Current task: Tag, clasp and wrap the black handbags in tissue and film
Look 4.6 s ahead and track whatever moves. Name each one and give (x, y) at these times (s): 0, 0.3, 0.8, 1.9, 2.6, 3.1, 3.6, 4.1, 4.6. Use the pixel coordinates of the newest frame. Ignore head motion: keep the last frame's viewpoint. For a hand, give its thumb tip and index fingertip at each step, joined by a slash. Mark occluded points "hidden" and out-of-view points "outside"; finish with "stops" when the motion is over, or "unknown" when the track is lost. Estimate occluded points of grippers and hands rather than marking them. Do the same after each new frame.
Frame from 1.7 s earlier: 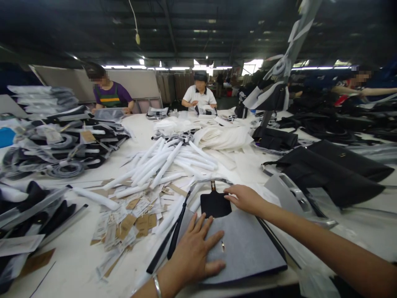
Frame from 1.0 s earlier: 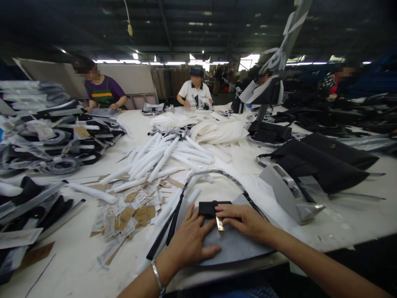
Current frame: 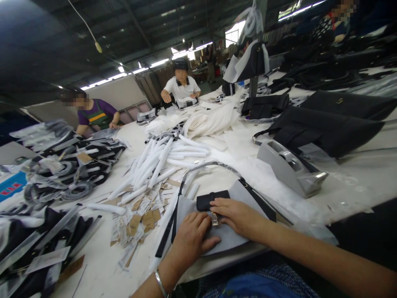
left hand: (220, 239)/(214, 223) (217, 234)/(212, 218) (226, 224)/(225, 222) (221, 227)/(223, 232) (214, 212)/(214, 216) (222, 212)/(216, 221) (215, 214)/(214, 214) (217, 220)/(220, 217) (215, 220)/(218, 225)
right hand: (222, 220)/(210, 212) (224, 219)/(213, 213) (224, 217)/(214, 214) (223, 218)/(213, 214) (226, 218)/(216, 206) (227, 217)/(217, 207) (226, 215)/(217, 211) stops

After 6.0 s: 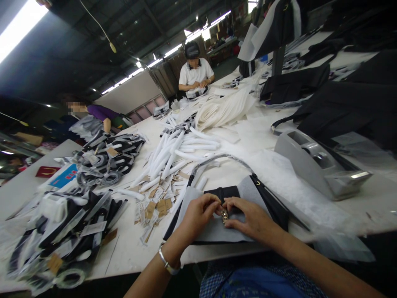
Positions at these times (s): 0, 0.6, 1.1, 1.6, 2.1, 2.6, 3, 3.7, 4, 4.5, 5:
left hand: (221, 204)/(224, 208) (226, 220)/(228, 221) (226, 224)/(229, 221) (225, 223)/(226, 224) (227, 217)/(226, 216) (226, 222)/(228, 223) (227, 221)/(225, 221) (221, 208)/(222, 209) (222, 195)/(217, 196) (171, 234)/(173, 239) outside/(157, 297)

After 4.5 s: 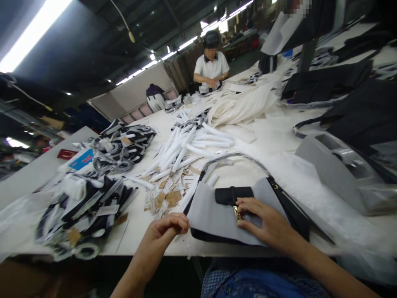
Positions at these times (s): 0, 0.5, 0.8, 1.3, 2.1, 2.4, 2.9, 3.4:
left hand: (184, 226)/(186, 231) outside/(163, 282) (150, 288)/(158, 269) (240, 252)/(239, 221) (224, 239)/(240, 232) (226, 241)/(240, 233) (227, 243)/(240, 233) (228, 244)/(240, 234)
right hand: (238, 222)/(238, 214) (238, 225)/(237, 212) (238, 225)/(238, 212) (239, 220)/(236, 213) (237, 221)/(230, 214) (238, 218)/(230, 217) (234, 216)/(234, 219) (237, 218)/(237, 220)

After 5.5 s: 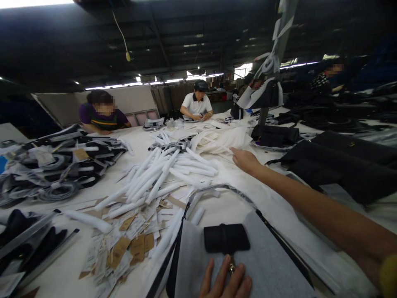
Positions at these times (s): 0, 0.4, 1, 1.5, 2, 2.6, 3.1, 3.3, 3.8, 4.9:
black handbag with tissue-covered flap: (232, 262) (232, 262) (232, 262) (232, 262) (232, 262) (233, 265) (236, 267) (235, 265) (228, 267) (230, 271)
white rectangular foam pad: hidden (220, 263) (224, 268) (226, 272) (239, 270) (235, 262) (238, 262) (236, 262) (233, 266) (230, 270)
white foam roll: hidden hidden hidden hidden (176, 226) (270, 230) outside hidden hidden hidden
left hand: (245, 289)/(249, 282) outside/(252, 281) outside outside/(248, 273) (239, 296)/(246, 270) (228, 286)/(243, 264) outside/(244, 263) outside/(244, 263) (225, 292)/(244, 267) (250, 288)/(267, 269)
right hand: (231, 159)/(229, 152) (262, 279)/(236, 266) (261, 291)/(238, 275) (270, 295)/(244, 281) (199, 218)/(197, 216) (347, 219)/(318, 205) outside outside outside/(267, 281) outside/(289, 274)

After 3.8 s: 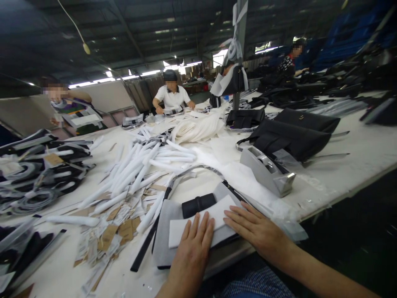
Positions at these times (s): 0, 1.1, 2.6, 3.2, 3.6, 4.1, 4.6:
black handbag with tissue-covered flap: (201, 225) (201, 226) (182, 200) (176, 202) (176, 203) (188, 214) (193, 218)
white rectangular foam pad: (202, 222) (200, 225) (158, 208) (152, 215) (154, 215) (186, 212) (192, 219)
translucent film strip: hidden hidden (311, 163) (244, 185) (220, 229) (212, 200) (207, 182)
left hand: (199, 242)/(212, 221) (216, 233)/(226, 217) (177, 211)/(175, 193) (180, 213)/(177, 192) (178, 212)/(178, 190) (201, 221)/(212, 208) (210, 231)/(219, 219)
right hand: (243, 229)/(223, 223) (255, 236)/(242, 217) (314, 161)/(309, 160) (245, 200)/(239, 201) (220, 235)/(214, 230) (232, 246)/(232, 254) (199, 176)/(200, 171)

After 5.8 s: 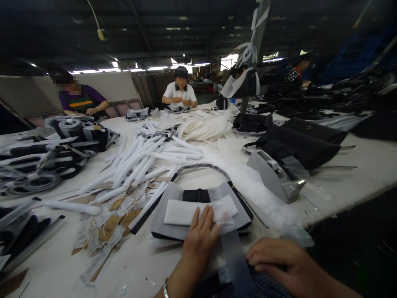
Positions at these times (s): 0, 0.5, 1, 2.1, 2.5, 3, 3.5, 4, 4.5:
black handbag with tissue-covered flap: (201, 213) (201, 213) (203, 212) (195, 217) (194, 217) (196, 217) stops
translucent film strip: (227, 225) (226, 225) (235, 251) (217, 198) (224, 220) (227, 230) (222, 213) (223, 214) (228, 215)
left hand: (219, 228)/(224, 214) (217, 224)/(224, 210) (214, 223)/(228, 209) (215, 227)/(221, 211) (211, 226)/(215, 214) (206, 227)/(217, 210) (205, 228)/(217, 210) (217, 227)/(219, 210) (218, 228)/(223, 214)
right hand: (260, 268)/(250, 268) (240, 274)/(228, 270) outside/(271, 274) (219, 197)/(207, 198) (235, 225)/(216, 221) (240, 233)/(221, 230) (229, 228)/(217, 217) (231, 223)/(221, 216) (239, 228)/(227, 221)

